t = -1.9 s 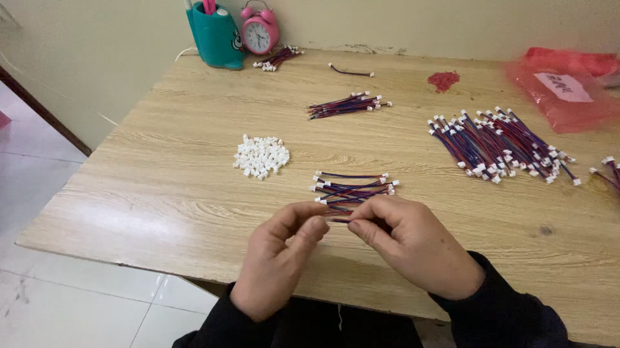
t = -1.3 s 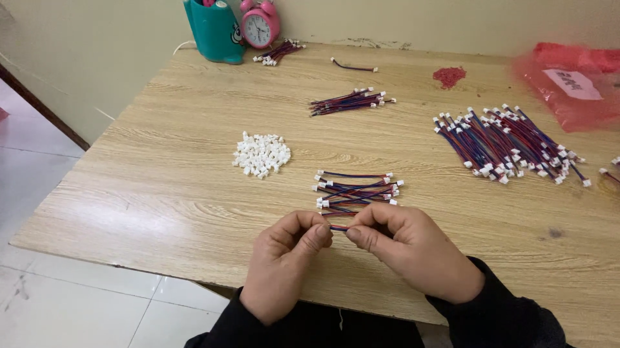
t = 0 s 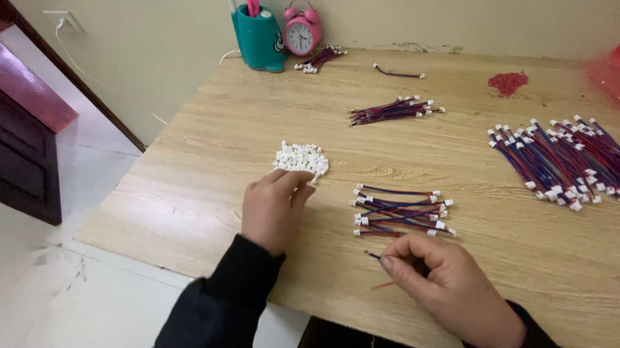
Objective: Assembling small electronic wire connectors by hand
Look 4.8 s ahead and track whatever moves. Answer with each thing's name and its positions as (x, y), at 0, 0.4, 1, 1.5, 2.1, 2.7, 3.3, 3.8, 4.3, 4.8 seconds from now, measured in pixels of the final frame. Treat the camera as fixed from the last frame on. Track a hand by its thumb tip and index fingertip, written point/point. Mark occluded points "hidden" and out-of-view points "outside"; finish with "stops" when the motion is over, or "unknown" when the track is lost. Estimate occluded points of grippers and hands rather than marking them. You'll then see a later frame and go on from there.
red and blue wire pair: (384, 265) (383, 262) (399, 258) (397, 262) (398, 263) (400, 264) (390, 264) (390, 267) (388, 266) (394, 268)
small white connector housing: hidden hidden (367, 229) (375, 247) (376, 252) (367, 252) (374, 259) hidden hidden hidden
left hand: (310, 189)/(311, 179) (303, 184)/(316, 181) (364, 232)/(361, 227) (367, 249)/(372, 237) (368, 255)/(374, 243) (362, 252)/(367, 241) (370, 258)/(374, 267) (374, 263)/(374, 269) (376, 262)/(372, 267) (366, 259)/(369, 264)
right hand: (385, 263)/(387, 272) (389, 263)/(388, 268) (404, 260)/(406, 268) (399, 262)/(402, 273) (399, 261)/(404, 271) (403, 264)/(407, 270) (393, 267)/(398, 276) (395, 271)/(398, 280) (392, 267)/(396, 277) (397, 265)/(400, 277)

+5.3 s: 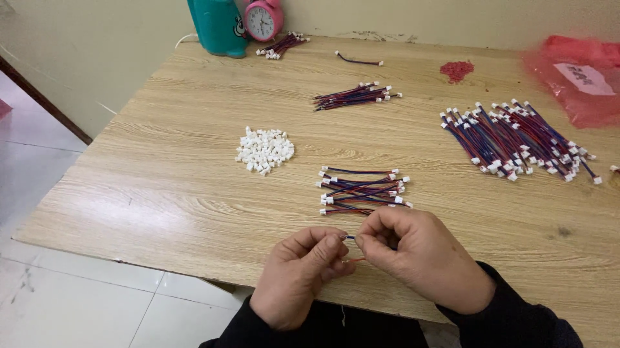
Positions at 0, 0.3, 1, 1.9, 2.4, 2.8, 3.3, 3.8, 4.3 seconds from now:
left hand: (334, 241)/(341, 240) (337, 239)/(341, 247) (326, 236)/(333, 229) (328, 239)/(333, 228) (329, 240)/(333, 232) (331, 242)/(334, 234) (335, 242)/(336, 237) (334, 242)/(337, 233) (338, 239)/(340, 232)

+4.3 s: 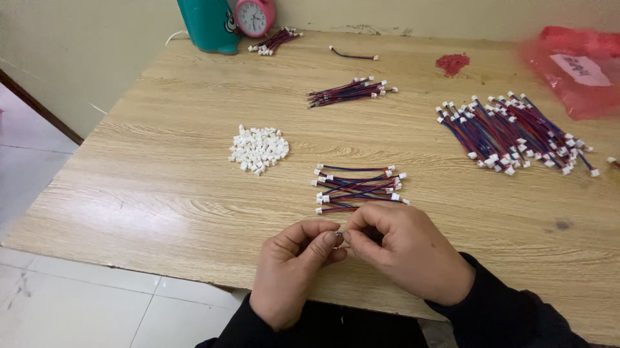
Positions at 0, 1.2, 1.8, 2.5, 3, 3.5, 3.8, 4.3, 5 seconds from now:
red and blue wire pair: (345, 239) (515, 245) (368, 132) (341, 115) (345, 108) stops
small white connector housing: (338, 235) (446, 211) (372, 152) (336, 125) stops
left hand: (334, 237)/(336, 229) (434, 208)/(440, 203) (350, 130)/(345, 124) (331, 121)/(328, 117) (330, 125)/(326, 113) stops
right hand: (347, 235)/(352, 244) (530, 289)/(528, 280) (369, 129)/(381, 131) (343, 117)/(346, 117) (345, 121)/(351, 125) stops

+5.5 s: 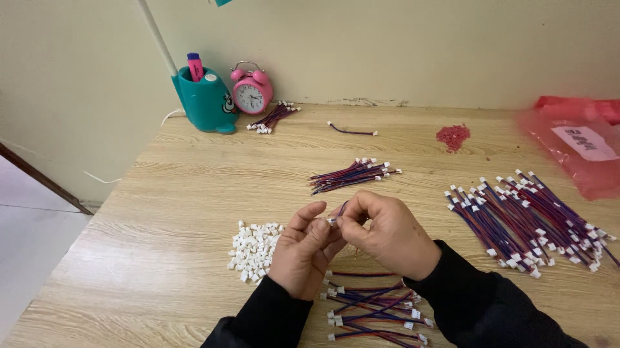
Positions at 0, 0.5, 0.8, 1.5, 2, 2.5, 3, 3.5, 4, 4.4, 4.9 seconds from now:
red and blue wire pair: (344, 207) (340, 206) (349, 205) (352, 226) (346, 227) (336, 206) (337, 207) (336, 210) (338, 210) (338, 212) (345, 219)
small white connector housing: (332, 221) (329, 218) (328, 215) (333, 221) (330, 219) (313, 209) (316, 211) (323, 214) (326, 215) (327, 216) (334, 219)
left hand: (325, 226)/(321, 209) (323, 224)/(319, 209) (320, 218)/(315, 203) (329, 222)/(330, 213) (328, 223)/(330, 224) (309, 213)/(311, 210) (312, 213)/(313, 209) (318, 218)/(319, 212) (320, 218)/(321, 212) (322, 220)/(324, 214) (329, 223)/(329, 218)
right hand: (339, 222)/(350, 227) (332, 220)/(338, 228) (349, 208)/(353, 206) (342, 224)/(346, 227) (339, 221)/(346, 230) (329, 234)/(327, 225) (335, 227)/(341, 226) (338, 219)/(346, 222) (341, 216)/(350, 221) (338, 216)/(348, 224) (342, 223)/(349, 222)

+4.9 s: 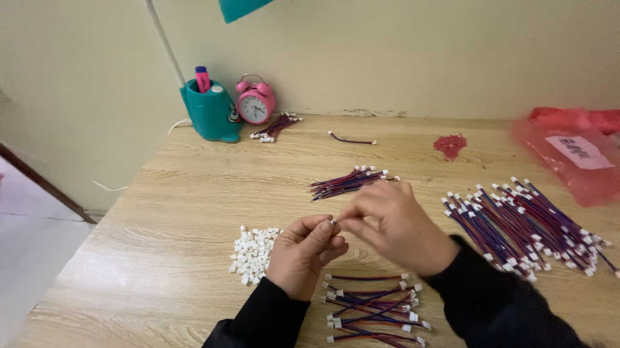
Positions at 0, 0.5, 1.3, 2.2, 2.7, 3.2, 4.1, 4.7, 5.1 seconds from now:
red and blue wire pair: (342, 222) (360, 273) stops
small white connector housing: (332, 222) (333, 278) stops
red and blue wire pair: hidden hidden (352, 190) (359, 207) (343, 227) (337, 223) (330, 221) (330, 216) (328, 226)
left hand: (328, 227)/(327, 222) (346, 245)/(345, 254) (322, 226)/(322, 212) (323, 223)/(327, 228) (336, 230)/(340, 237) (329, 224)/(329, 221) (322, 220)/(323, 220) (313, 216)/(317, 215) (314, 223)/(317, 220)
right hand: (339, 225)/(346, 225) (390, 190)/(387, 189) (380, 192)/(380, 186) (391, 203)/(389, 177) (343, 229)/(348, 231) (339, 225)/(344, 232) (332, 224)/(336, 229) (335, 217)/(340, 226) (333, 228)/(329, 233)

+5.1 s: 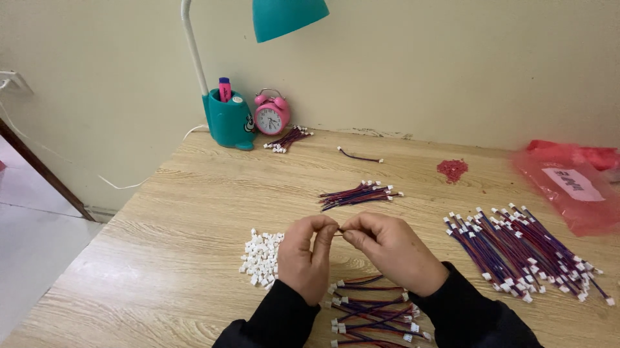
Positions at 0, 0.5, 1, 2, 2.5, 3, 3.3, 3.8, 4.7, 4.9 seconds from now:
left hand: (330, 227)/(333, 225) (332, 228)/(335, 230) (331, 227)/(332, 230) (331, 229)/(333, 233) (323, 224)/(330, 228) (329, 229)/(332, 232) (329, 229)/(332, 234) (329, 227)/(333, 232) (291, 234)/(290, 228) (297, 240)/(297, 236)

